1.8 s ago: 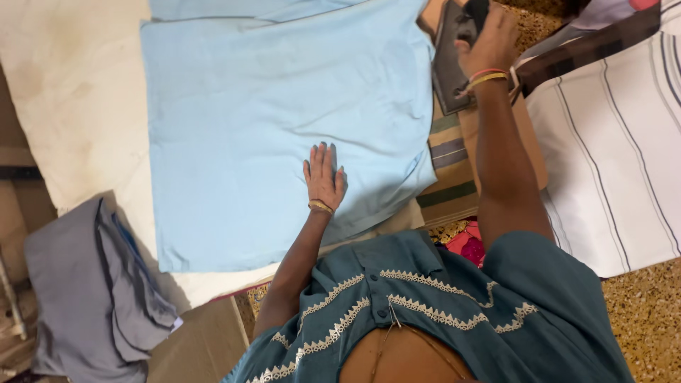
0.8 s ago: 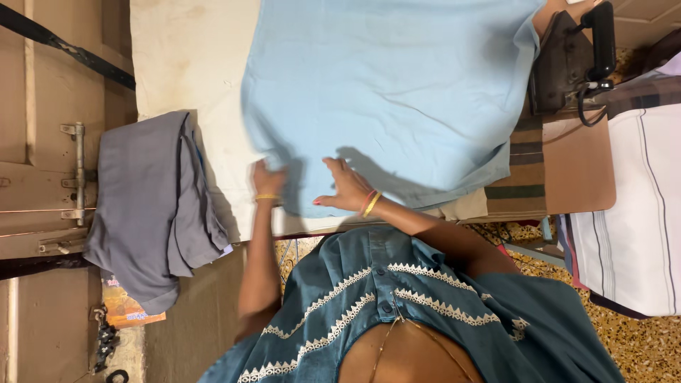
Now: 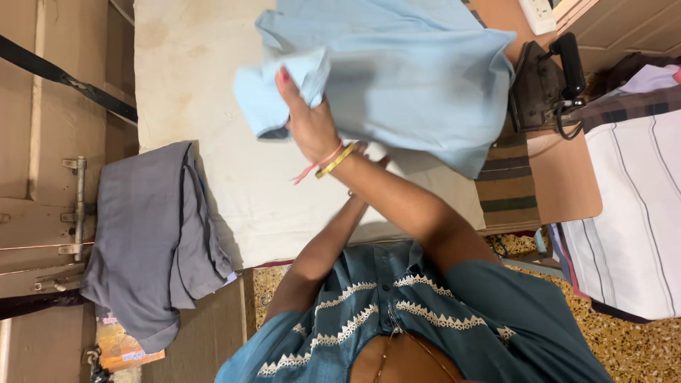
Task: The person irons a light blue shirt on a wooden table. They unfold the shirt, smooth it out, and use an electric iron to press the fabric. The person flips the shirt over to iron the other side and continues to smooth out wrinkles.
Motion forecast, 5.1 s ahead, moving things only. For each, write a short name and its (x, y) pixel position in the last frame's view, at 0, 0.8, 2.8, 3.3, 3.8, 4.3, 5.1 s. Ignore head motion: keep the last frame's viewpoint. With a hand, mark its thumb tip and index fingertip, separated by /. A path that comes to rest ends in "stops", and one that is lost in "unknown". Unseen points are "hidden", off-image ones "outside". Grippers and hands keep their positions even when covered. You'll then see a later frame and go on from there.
light blue garment: (388, 83) (371, 166) (342, 83) (358, 119) (346, 128) (344, 125) (348, 121)
left hand: (384, 151)/(368, 142) (252, 212)/(263, 175) outside (221, 176)/(212, 176) (237, 192)/(234, 171) (331, 234)/(327, 220) (299, 229)/(298, 224)
right hand: (284, 73)/(281, 90) (545, 146)/(565, 145) (409, 10)/(406, 15) (456, 190)/(454, 185) (499, 200)/(504, 198) (489, 180)/(499, 181) (522, 189)/(529, 183)

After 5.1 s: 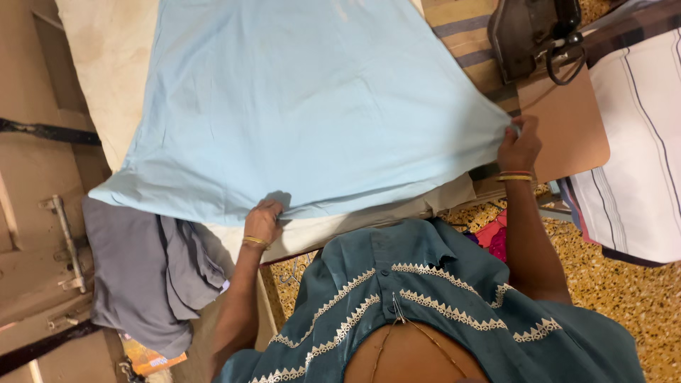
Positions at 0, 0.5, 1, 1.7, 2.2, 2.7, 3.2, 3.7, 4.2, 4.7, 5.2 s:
light blue garment: (303, 96) (277, 71) (265, 49) (275, 11) outside (311, 8) (304, 88) (345, 87) (341, 82) (333, 54) (344, 84)
left hand: (283, 217)/(280, 213) (340, 11)/outside outside outside outside outside (242, 214)/(235, 188) (181, 158)/(194, 170) (166, 163)/(157, 170) (156, 212)/(148, 201) (312, 229)/(312, 215)
right hand: (510, 129)/(517, 121) (475, 131)/(487, 128) (488, 124)/(495, 126) (486, 133)/(501, 126) (511, 105)/(519, 104) (493, 116)/(522, 100) (387, 181)/(386, 162) (385, 197)/(376, 180) (381, 199)/(369, 175) (380, 180)/(373, 176) (401, 178)/(400, 173)

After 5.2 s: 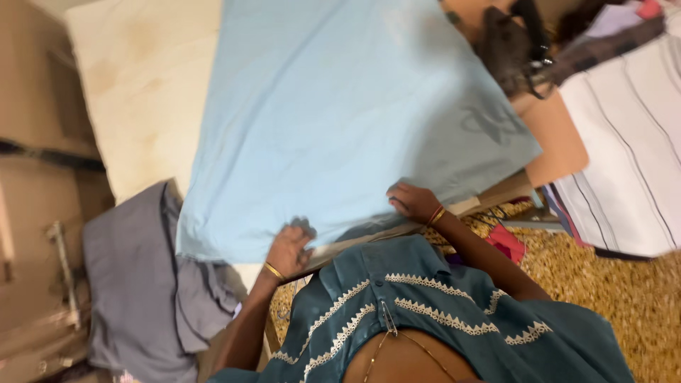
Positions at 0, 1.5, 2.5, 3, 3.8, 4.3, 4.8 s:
light blue garment: (340, 117) (337, 96) (347, 100) (351, 99) (340, 129) stops
left hand: (310, 251)/(311, 238) (321, 166)/(325, 160) (202, 52)/(193, 47) outside (306, 65)/(318, 44) outside (273, 44)/(263, 11)
right hand: (394, 202)/(393, 198) (357, 137)/(358, 117) (284, 82)/(284, 61) (281, 79)/(282, 56) (315, 52)/(303, 29) outside (337, 24)/outside

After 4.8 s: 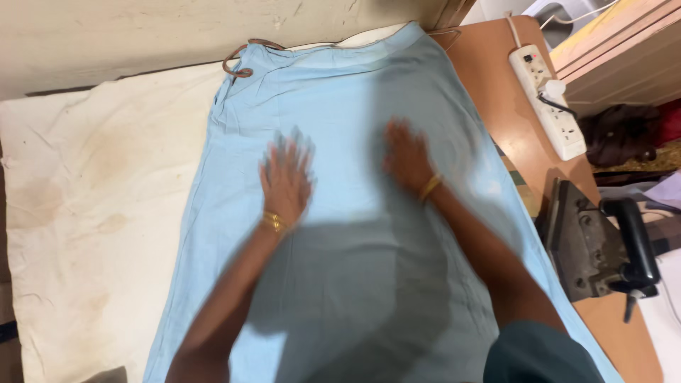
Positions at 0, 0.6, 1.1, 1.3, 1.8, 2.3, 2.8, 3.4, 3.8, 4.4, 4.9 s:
light blue garment: (351, 223) (351, 223) (351, 223) (351, 223) (351, 223) outside outside (389, 380) outside stops
dark electric iron with black handle: (596, 243) (596, 243) (596, 243) (596, 243) (596, 243) (596, 243) (596, 243) (596, 243) (577, 238) (555, 233) (483, 335)
left hand: (309, 187)/(303, 152) (321, 375)/(325, 344) outside outside outside outside outside outside outside/(463, 368) outside/(423, 372) outside
right hand: (387, 161)/(391, 126) (434, 303)/(452, 272) (483, 362)/(499, 337) (566, 382)/(591, 364) outside outside outside outside (665, 352)/(678, 350) (633, 282)/(650, 263) outside

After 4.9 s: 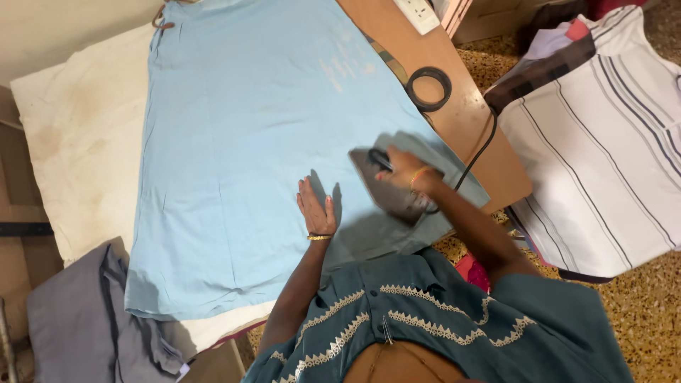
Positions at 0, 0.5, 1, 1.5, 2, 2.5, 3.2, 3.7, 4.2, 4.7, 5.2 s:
light blue garment: (277, 149) (277, 149) (277, 149) (277, 149) (277, 149) (277, 149) (277, 149) (277, 149) (277, 149) (277, 149) (296, 161)
dark electric iron with black handle: (392, 186) (413, 197) (431, 195) (396, 208) (388, 121) (378, 164) (341, 184) (318, 221) (300, 210) (269, 193) (262, 253)
left hand: (328, 197)/(307, 181) (323, 198)/(306, 182) (323, 203)/(310, 184) (346, 225)/(331, 201) (350, 230)/(334, 208) (348, 256)/(355, 248) (323, 264)/(327, 259) (263, 276)/(256, 277) (218, 270)/(203, 257) (193, 269)/(171, 264) (178, 286)/(151, 273)
right hand: (376, 179)/(390, 160) (408, 183)/(417, 169) (430, 180)/(430, 162) (391, 205)/(387, 190) (381, 103)/(399, 90) (380, 150)/(379, 136) (341, 177)/(334, 163) (324, 219)/(315, 208) (307, 204)/(299, 195) (270, 185)/(267, 171) (284, 249)/(274, 243)

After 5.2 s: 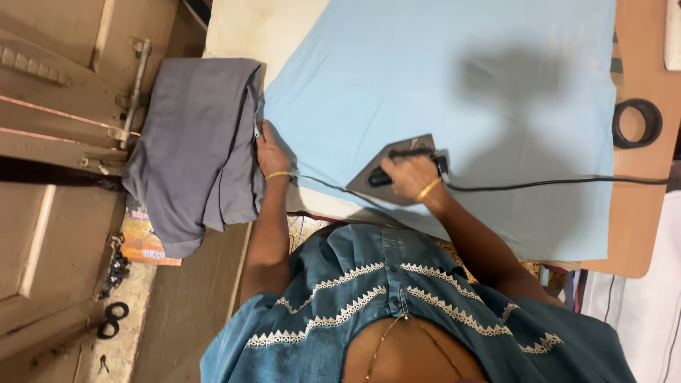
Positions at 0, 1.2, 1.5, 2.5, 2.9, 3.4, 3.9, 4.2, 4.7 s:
light blue garment: (458, 106) (459, 82) stops
dark electric iron with black handle: (397, 172) (326, 130) (314, 92) (383, 76) (380, 8) (373, 51) outside outside (437, 5)
left hand: (275, 147)/(263, 120) (291, 157)/(266, 141) (324, 161)/(303, 141) (330, 115)/(312, 95) (333, 116)/(313, 98) (332, 110)/(311, 93) (347, 75)/(332, 55) (347, 71)/(332, 52) (356, 68)/(339, 47)
right hand: (395, 180)/(391, 168) (318, 123)/(313, 118) (307, 80)/(300, 72) (381, 71)/(378, 57) outside (370, 34)/(368, 20) outside outside outside

